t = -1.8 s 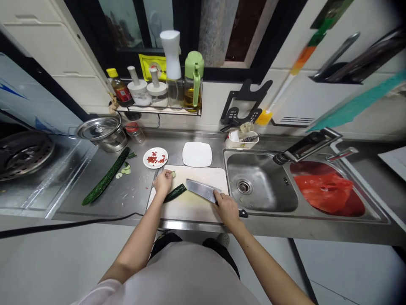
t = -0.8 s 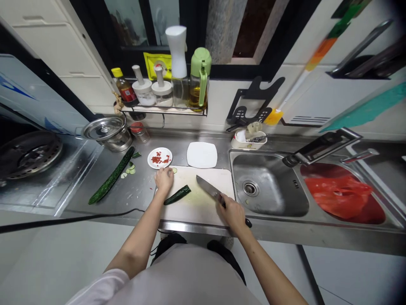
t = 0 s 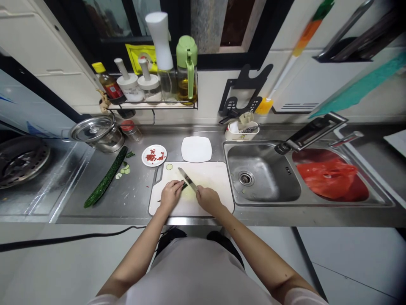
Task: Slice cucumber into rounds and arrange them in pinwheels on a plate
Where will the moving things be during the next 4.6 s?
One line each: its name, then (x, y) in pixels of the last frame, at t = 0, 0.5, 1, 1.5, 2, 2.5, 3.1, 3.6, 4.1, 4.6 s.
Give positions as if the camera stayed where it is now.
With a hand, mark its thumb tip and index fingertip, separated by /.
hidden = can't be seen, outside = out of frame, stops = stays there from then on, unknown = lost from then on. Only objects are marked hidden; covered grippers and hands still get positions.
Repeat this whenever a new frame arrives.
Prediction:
kitchen knife with black handle: (190, 181) (188, 183) (189, 186) (191, 188) (190, 188) (188, 186) (190, 188) (190, 187) (190, 187) (194, 192)
right hand: (199, 191)/(199, 191) (197, 193)/(197, 194) (198, 195)/(196, 195) (201, 199)/(198, 199) (200, 199)/(197, 199) (197, 196)/(194, 195) (199, 198)/(196, 197) (198, 197)/(195, 196) (198, 198)/(196, 196) (201, 202)/(199, 201)

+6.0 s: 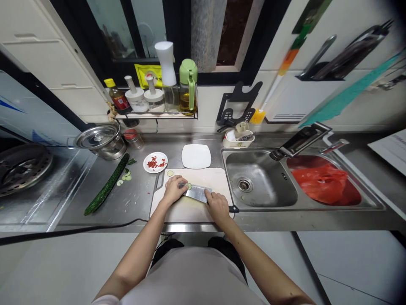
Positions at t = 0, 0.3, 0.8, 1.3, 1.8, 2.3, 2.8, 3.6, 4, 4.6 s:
kitchen knife with black handle: (202, 195) (202, 194) (205, 190) (205, 190) (204, 189) (204, 188) (204, 186) (194, 186) (190, 187) (189, 189)
thin cucumber slice: (189, 186) (190, 185) (175, 176) stops
left hand: (187, 185)/(187, 183) (186, 184)/(186, 183) (172, 177)/(172, 174) (171, 173)/(172, 169) (171, 171)/(171, 173) (173, 174)/(172, 174) (169, 176)/(168, 174) (182, 191)/(183, 188) stops
right hand: (207, 201)/(206, 190) (208, 200)/(206, 189) (212, 199)/(213, 189) (212, 198)/(213, 189) (212, 197)/(212, 189) (211, 195)/(211, 188) (211, 195)/(211, 192) (201, 194)/(201, 197) (199, 197)/(199, 197) (198, 199)/(197, 200)

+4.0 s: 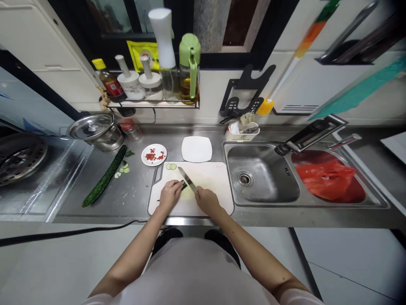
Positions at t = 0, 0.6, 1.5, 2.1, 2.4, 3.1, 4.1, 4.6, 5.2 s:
kitchen knife with black handle: (190, 181) (188, 184) (191, 191) (190, 190) (191, 192) (191, 190) (189, 187) (189, 187) (195, 191)
right hand: (198, 192)/(198, 192) (197, 194)/(197, 194) (202, 203)/(199, 200) (200, 199)/(197, 198) (202, 203)/(199, 201) (201, 200)/(198, 199) (199, 197)/(195, 196) (199, 198)/(195, 197) (205, 201)/(203, 200)

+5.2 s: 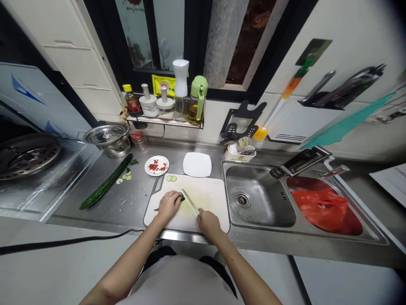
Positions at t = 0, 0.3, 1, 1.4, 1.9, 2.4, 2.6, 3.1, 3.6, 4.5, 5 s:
kitchen knife with black handle: (192, 204) (194, 201) (199, 207) (203, 206) (206, 203) (206, 202) (206, 203) (201, 197) (189, 196) (186, 199) (187, 201)
thin cucumber slice: hidden (189, 193) (188, 193) (181, 187) (176, 180) stops
left hand: (180, 197)/(183, 195) (178, 196)/(180, 193) (188, 196)/(187, 191) (179, 188)/(179, 187) (172, 180)/(173, 177) (173, 178)/(174, 177) (173, 178)/(174, 178) (175, 189)/(177, 188) (180, 198)/(183, 195) stops
right hand: (201, 216)/(199, 215) (202, 215)/(201, 206) (206, 217)/(203, 204) (212, 219)/(211, 207) (213, 217)/(213, 206) (213, 217)/(214, 206) (213, 217)/(213, 206) (206, 208)/(207, 209) (196, 206)/(196, 208) (193, 210)/(191, 210) (196, 214)/(193, 213)

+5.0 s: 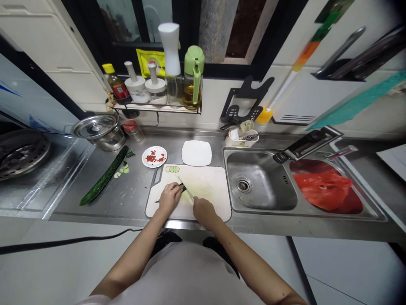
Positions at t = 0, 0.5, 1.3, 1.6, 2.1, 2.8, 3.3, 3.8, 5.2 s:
kitchen knife with black handle: (188, 191) (189, 193) (188, 193) (188, 193) (186, 189) (188, 192) (187, 189) (192, 195) (206, 196)
left hand: (181, 189)/(184, 187) (181, 189)/(184, 187) (181, 189)/(184, 187) (181, 189)/(184, 188) (181, 189)/(184, 188) (181, 189)/(184, 187) (181, 189)/(184, 187) (181, 189)/(183, 187) (180, 175)/(178, 176)
right hand: (197, 204)/(195, 203) (199, 206)/(196, 205) (196, 202)/(194, 202) (197, 203)/(194, 202) (194, 200)/(191, 199) (196, 203)/(193, 202) (194, 201)/(191, 200) (200, 206)/(198, 206) (216, 206)/(215, 195)

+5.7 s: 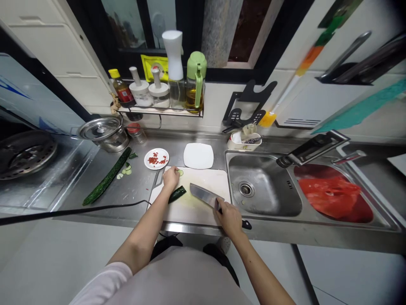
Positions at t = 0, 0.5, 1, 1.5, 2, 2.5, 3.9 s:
kitchen knife with black handle: (209, 198) (207, 198) (207, 198) (204, 187) (191, 188) (188, 190) (189, 194)
left hand: (177, 173)/(178, 171) (177, 171)/(179, 170) (175, 172)/(176, 171) (171, 186)/(172, 185) (181, 191)/(183, 188) stops
right hand: (218, 209)/(218, 199) (217, 209)/(217, 199) (217, 208)/(216, 199) (211, 199)/(209, 197) (197, 198)/(198, 199) (195, 200)/(194, 200) (199, 205)/(196, 205)

